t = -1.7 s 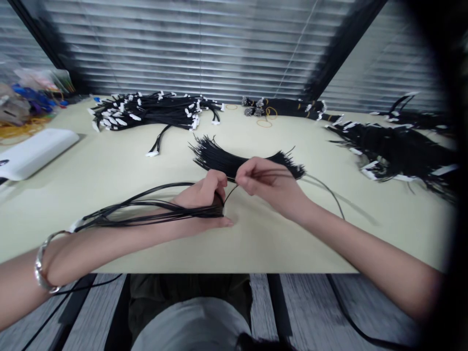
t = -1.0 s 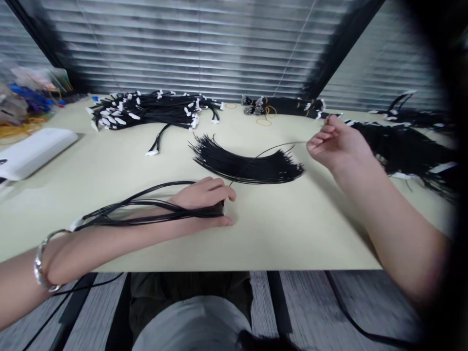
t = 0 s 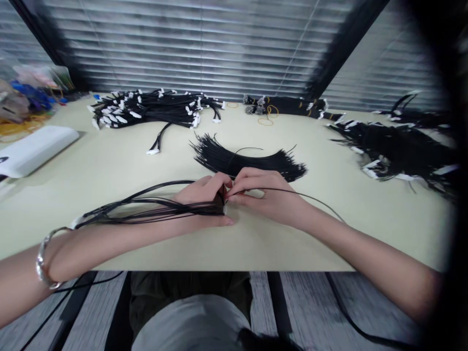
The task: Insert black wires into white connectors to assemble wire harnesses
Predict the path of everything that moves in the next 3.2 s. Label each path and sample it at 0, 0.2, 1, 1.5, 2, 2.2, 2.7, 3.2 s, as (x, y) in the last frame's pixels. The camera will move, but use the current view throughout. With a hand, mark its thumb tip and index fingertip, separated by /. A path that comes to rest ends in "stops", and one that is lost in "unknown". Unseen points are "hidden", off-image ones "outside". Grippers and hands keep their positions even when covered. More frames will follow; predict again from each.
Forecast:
thin black wire: (238, 151) (239, 151) (238, 151) (237, 151) (241, 150) (247, 149) (260, 146) (254, 155)
thin black wire: (289, 191) (287, 199) (283, 208) (285, 203) (284, 198) (277, 138) (273, 141) (271, 150)
left hand: (231, 219)/(231, 190) (233, 220)/(232, 191) (231, 220)/(231, 186) (229, 220)/(232, 185) (231, 219)/(231, 184) (231, 220)/(237, 196) (230, 219)/(234, 201) (229, 219)/(235, 200)
right hand: (233, 198)/(227, 200) (234, 199)/(228, 203) (231, 201)/(224, 208) (231, 202)/(227, 206) (229, 201)/(228, 204) (246, 164)/(241, 156) (315, 120)/(309, 111) unknown

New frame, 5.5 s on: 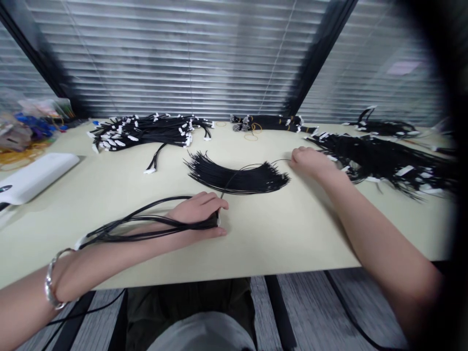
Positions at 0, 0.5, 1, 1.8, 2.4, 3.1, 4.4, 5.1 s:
thin black wire: (263, 165) hidden hidden (266, 185) (268, 193) (294, 259) (243, 267) (250, 163)
left hand: (223, 230)/(227, 210) (223, 231)/(227, 211) (223, 232)/(227, 208) (224, 232)/(220, 201) (222, 232)/(220, 201) (223, 232)/(221, 204) (222, 230)/(219, 202) (224, 227)/(229, 210)

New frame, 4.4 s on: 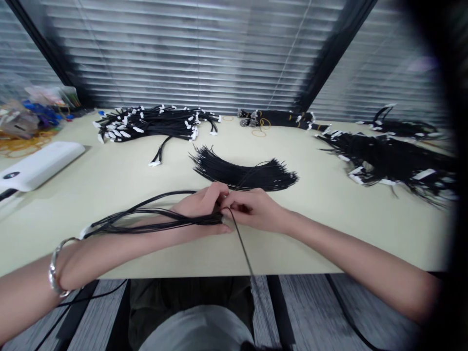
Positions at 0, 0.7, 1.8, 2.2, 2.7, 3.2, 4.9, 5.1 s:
thin black wire: hidden (243, 168) (238, 161) (231, 155) stops
thin black wire: (249, 265) (259, 158) (247, 158) (238, 151) (238, 159) stops
left hand: (228, 226)/(226, 198) (229, 223)/(236, 206) (226, 218)/(237, 192) (226, 219)/(234, 189) (227, 220)/(231, 183) (226, 220)/(231, 184) (226, 219)/(234, 195) (225, 219)/(233, 194)
right hand: (227, 211)/(227, 213) (282, 141)/(274, 146) unknown

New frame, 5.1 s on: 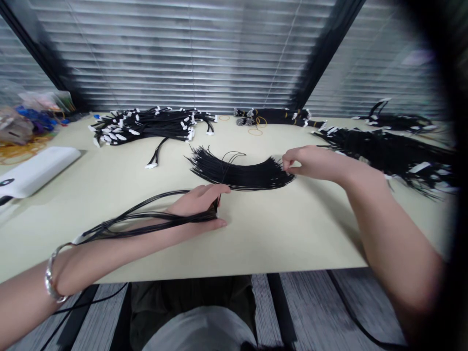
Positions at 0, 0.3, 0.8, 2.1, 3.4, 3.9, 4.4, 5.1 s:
thin black wire: hidden hidden hidden (228, 177) (226, 177) (231, 169) stops
left hand: (222, 220)/(229, 194) (223, 220)/(230, 194) (223, 220)/(230, 194) (225, 222)/(227, 190) (227, 223)/(225, 185) (226, 223)/(228, 211) (225, 224)/(229, 206) (225, 224)/(229, 207)
right hand: (293, 170)/(289, 172) (290, 167)/(277, 169) (286, 164)/(282, 168) (223, 209)/(224, 208) (215, 209)/(227, 212) (283, 163)/(280, 164) (287, 173)/(286, 176) (288, 170)/(285, 175)

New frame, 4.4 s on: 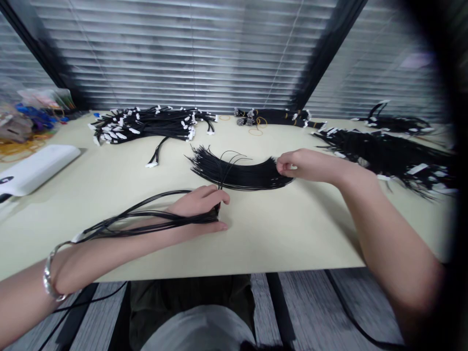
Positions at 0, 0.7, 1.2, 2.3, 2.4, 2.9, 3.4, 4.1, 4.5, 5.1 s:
thin black wire: hidden hidden (237, 178) (231, 187) (231, 187) (231, 187) (222, 188) (219, 182) hidden hidden
left hand: (226, 224)/(229, 206) (226, 223)/(229, 207) (225, 224)/(230, 200) (225, 227)/(228, 192) (225, 227)/(228, 192) (225, 224)/(230, 197) (225, 223)/(237, 190) (224, 220)/(229, 194) (228, 223)/(229, 193) (226, 222)/(233, 191)
right hand: (288, 174)/(287, 176) (288, 171)/(286, 175) (274, 178)/(266, 177) (223, 215)/(223, 214) (224, 215)/(224, 215) (222, 214)/(223, 217) (224, 213)/(225, 219) (221, 215)/(225, 219) (227, 213)/(226, 218) (276, 178)/(273, 181)

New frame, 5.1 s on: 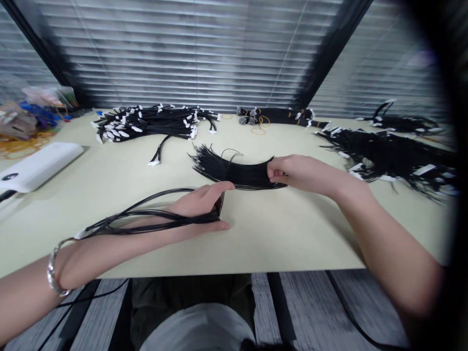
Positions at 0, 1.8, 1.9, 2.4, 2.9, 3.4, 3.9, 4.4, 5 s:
black wire harness with white connectors: (149, 214) (149, 214) (148, 214) (149, 214) (150, 214) (150, 213) (150, 214) (151, 216) (118, 229)
thin black wire: (223, 152) (224, 153) (224, 153) (224, 154) (223, 154) (224, 153) (223, 154) (224, 151) (108, 69)
thin black wire: hidden hidden (243, 187) (229, 184) (232, 187) (231, 187) (226, 187) (225, 186) (178, 130)
left hand: (228, 221)/(235, 190) (227, 221)/(233, 188) (227, 222)/(233, 189) (228, 221)/(233, 190) (228, 225)/(230, 184) (227, 226)/(232, 186) (228, 224)/(230, 180) (225, 220)/(227, 178) (206, 191)/(216, 181)

